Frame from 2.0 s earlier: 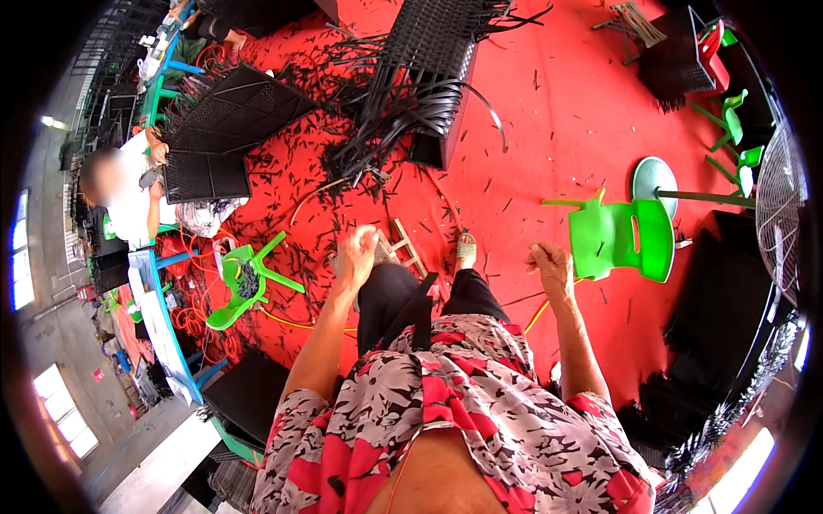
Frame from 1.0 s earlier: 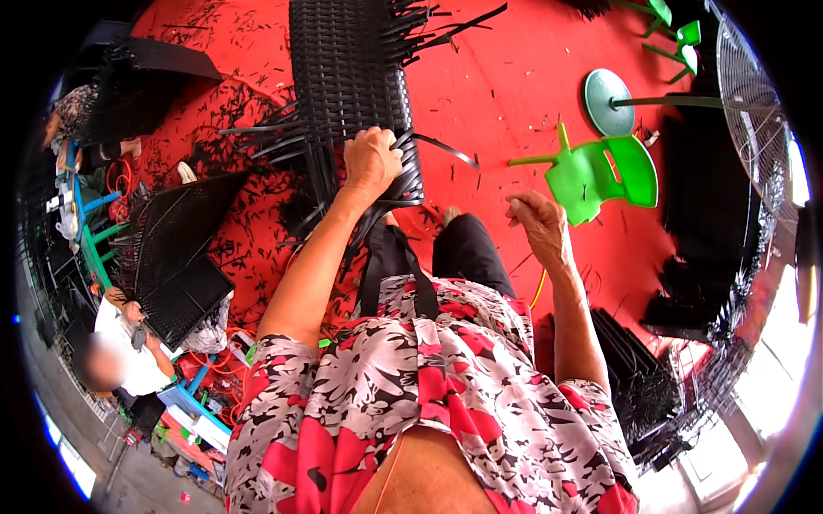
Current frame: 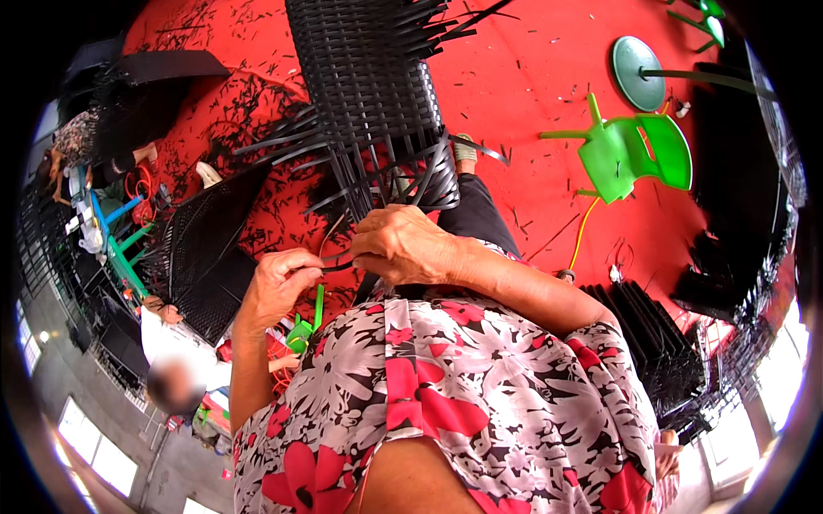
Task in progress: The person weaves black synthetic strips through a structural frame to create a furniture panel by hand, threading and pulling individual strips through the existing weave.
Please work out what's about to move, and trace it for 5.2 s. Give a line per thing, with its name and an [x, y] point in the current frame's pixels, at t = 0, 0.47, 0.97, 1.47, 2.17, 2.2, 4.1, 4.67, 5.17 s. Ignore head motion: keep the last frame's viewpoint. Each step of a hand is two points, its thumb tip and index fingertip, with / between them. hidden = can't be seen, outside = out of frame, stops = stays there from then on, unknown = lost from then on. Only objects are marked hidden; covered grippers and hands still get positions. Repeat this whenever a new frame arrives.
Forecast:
black synthetic weaving strip: [334, 267] [477, 144] [492, 140] [463, 138] [454, 145] [453, 145] [403, 156] [382, 164] [389, 158]
left hand: [319, 270]/[317, 270] [402, 186]/[409, 174] [439, 171]/[445, 163] [435, 159]/[438, 146] [423, 152]/[425, 138] [423, 150]/[424, 136] [373, 170]/[374, 160] [371, 180]/[372, 173] [379, 163]/[363, 159]
right hand: [362, 262]/[367, 256] [512, 191]/[499, 178] [515, 138]/[510, 133] [483, 136]/[483, 133] [472, 143]/[469, 137] [472, 143]/[467, 136] [412, 164]/[413, 151] [392, 169]/[383, 158] [398, 159]/[400, 157]

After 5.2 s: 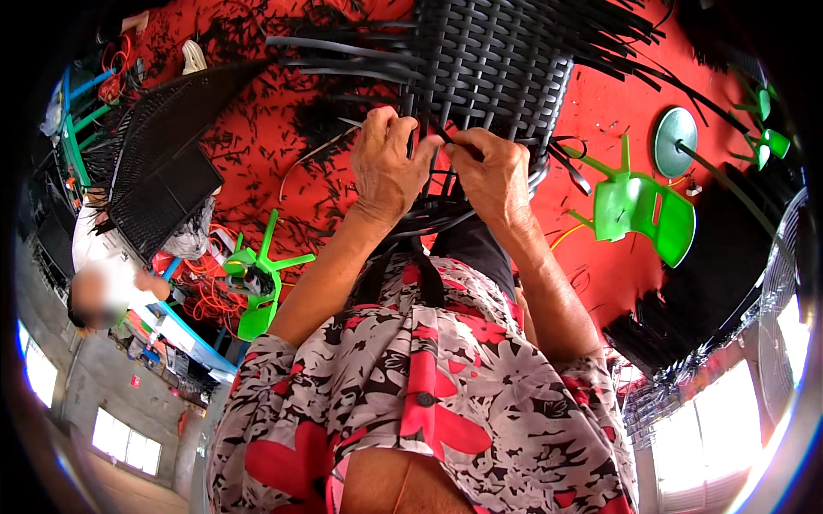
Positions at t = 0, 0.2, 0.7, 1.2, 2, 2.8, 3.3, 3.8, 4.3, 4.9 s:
black synthetic weaving strip: [444, 136] [451, 134] [435, 127] [436, 130] [392, 123] [449, 128] [448, 121] [470, 128] [524, 164] [509, 154]
left hand: [426, 135]/[412, 124] [429, 136]/[413, 124] [415, 131]/[414, 118] [412, 134]/[421, 110] [281, 115]/[290, 129] [397, 110]/[393, 109] [371, 93]/[371, 96] [369, 91]/[367, 100] [502, 160]/[517, 152] [491, 145]/[497, 141]
right hand: [457, 146]/[458, 142] [470, 146]/[466, 145] [455, 135]/[447, 124] [456, 137]/[447, 127] [510, 169]/[510, 160] [528, 153]/[532, 150] [522, 170]/[524, 151] [536, 164]/[548, 155] [526, 175]/[530, 171] [508, 175]/[526, 170]

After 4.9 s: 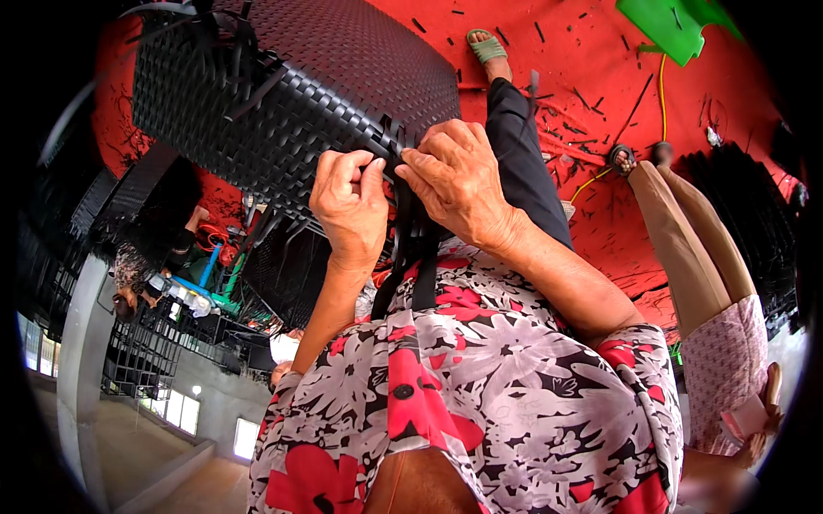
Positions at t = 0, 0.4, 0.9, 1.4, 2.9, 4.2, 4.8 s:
black synthetic weaving strip: [390, 154] [372, 152] [365, 156] [370, 151] [376, 151] hidden hidden
black synthetic weaving strip: hidden hidden hidden hidden hidden [408, 185] [260, 320]
left hand: [377, 160]/[370, 159] [365, 170]/[360, 172] [360, 169]/[365, 164] [375, 172]/[379, 162] [329, 201]/[347, 198] [426, 239]/[423, 215] [219, 342]/[230, 316]
right hand: [404, 172]/[407, 154] [388, 144]/[380, 131] [397, 155]/[392, 140] [393, 146]/[393, 131] [438, 130]/[451, 75] [474, 206]/[434, 185] [307, 314]/[311, 301]

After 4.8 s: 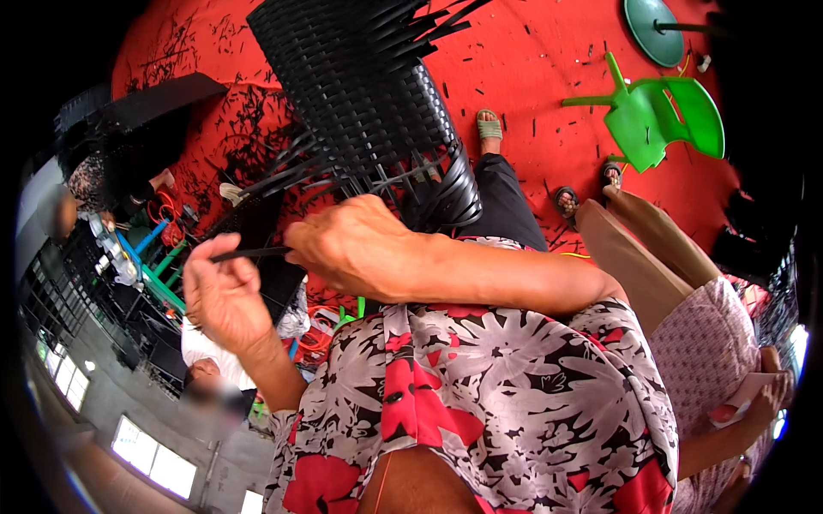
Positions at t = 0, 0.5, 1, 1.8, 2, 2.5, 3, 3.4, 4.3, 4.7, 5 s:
black synthetic weaving strip: [257, 253] [464, 156] [452, 158] [469, 144] [467, 150] [463, 151] [488, 147] [485, 151] [403, 184] [387, 173] [383, 173]
left hand: [195, 262]/[220, 240] [409, 185]/[414, 175] [437, 182]/[435, 162] [404, 207]/[404, 200] [393, 201]/[391, 184] [402, 198]/[399, 192] [390, 206]/[387, 190] [398, 196]/[392, 186] [396, 188]/[383, 190] [390, 183]/[387, 184] [317, 191]/[316, 192]
right hand: [311, 266]/[324, 252] [474, 192]/[477, 189] [478, 162]/[486, 164] [428, 198]/[417, 188] [437, 193]/[435, 184] [433, 182]/[423, 174] [430, 189]/[426, 182] [420, 185]/[416, 181] [419, 191]/[423, 186] [405, 186]/[404, 177] [432, 181]/[425, 175]

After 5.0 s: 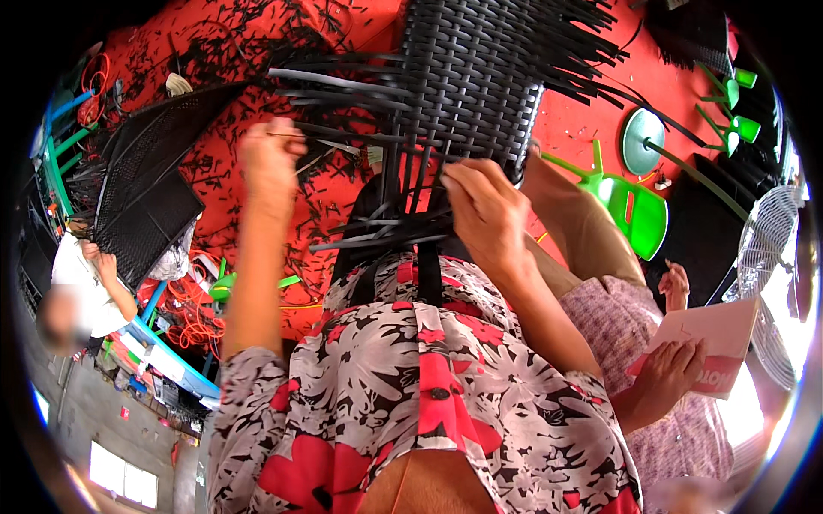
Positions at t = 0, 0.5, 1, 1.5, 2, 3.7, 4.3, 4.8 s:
black synthetic weaving strip: [366, 139] [409, 146] [411, 142] [415, 141] [372, 124] hidden hidden hidden
black synthetic weaving strip: hidden hidden hidden hidden hidden [359, 272] [400, 146] [390, 149]
left hand: [286, 123]/[284, 123] [359, 162]/[357, 159] [373, 129]/[369, 129] [367, 124]/[368, 127] [421, 147]/[423, 144] [355, 275]/[346, 275] [323, 146]/[334, 137] [353, 148]/[356, 132]
right hand: [451, 177]/[452, 169] [510, 170]/[523, 157] [494, 162]/[526, 147] [523, 156]/[523, 147] [465, 180]/[464, 177] [391, 285]/[386, 272] [409, 163]/[412, 155] [410, 162]/[410, 162]

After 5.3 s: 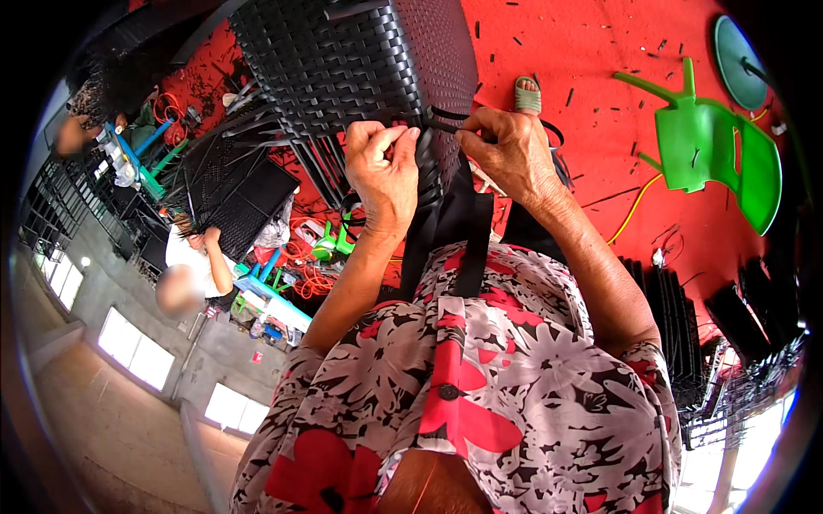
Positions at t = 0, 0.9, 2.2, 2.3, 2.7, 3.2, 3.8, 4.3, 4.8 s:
black synthetic weaving strip: [444, 125] [459, 115] [473, 107] [480, 112] [486, 108] [475, 114] [487, 111] [357, 176] [384, 134]
left hand: [411, 133]/[405, 130] [433, 128]/[425, 129] [407, 167]/[400, 164] [409, 166]/[398, 161] [398, 152]/[401, 135] [393, 152]/[392, 149] [385, 142]/[389, 127] [331, 185]/[329, 176] [381, 142]/[358, 139]
right hand: [465, 137]/[472, 137] [478, 126]/[482, 126] [432, 159]/[418, 144] [432, 153]/[424, 141] [445, 134]/[439, 125] [429, 141]/[411, 129] [417, 140]/[438, 141] [371, 175]/[358, 161] [397, 144]/[402, 135]

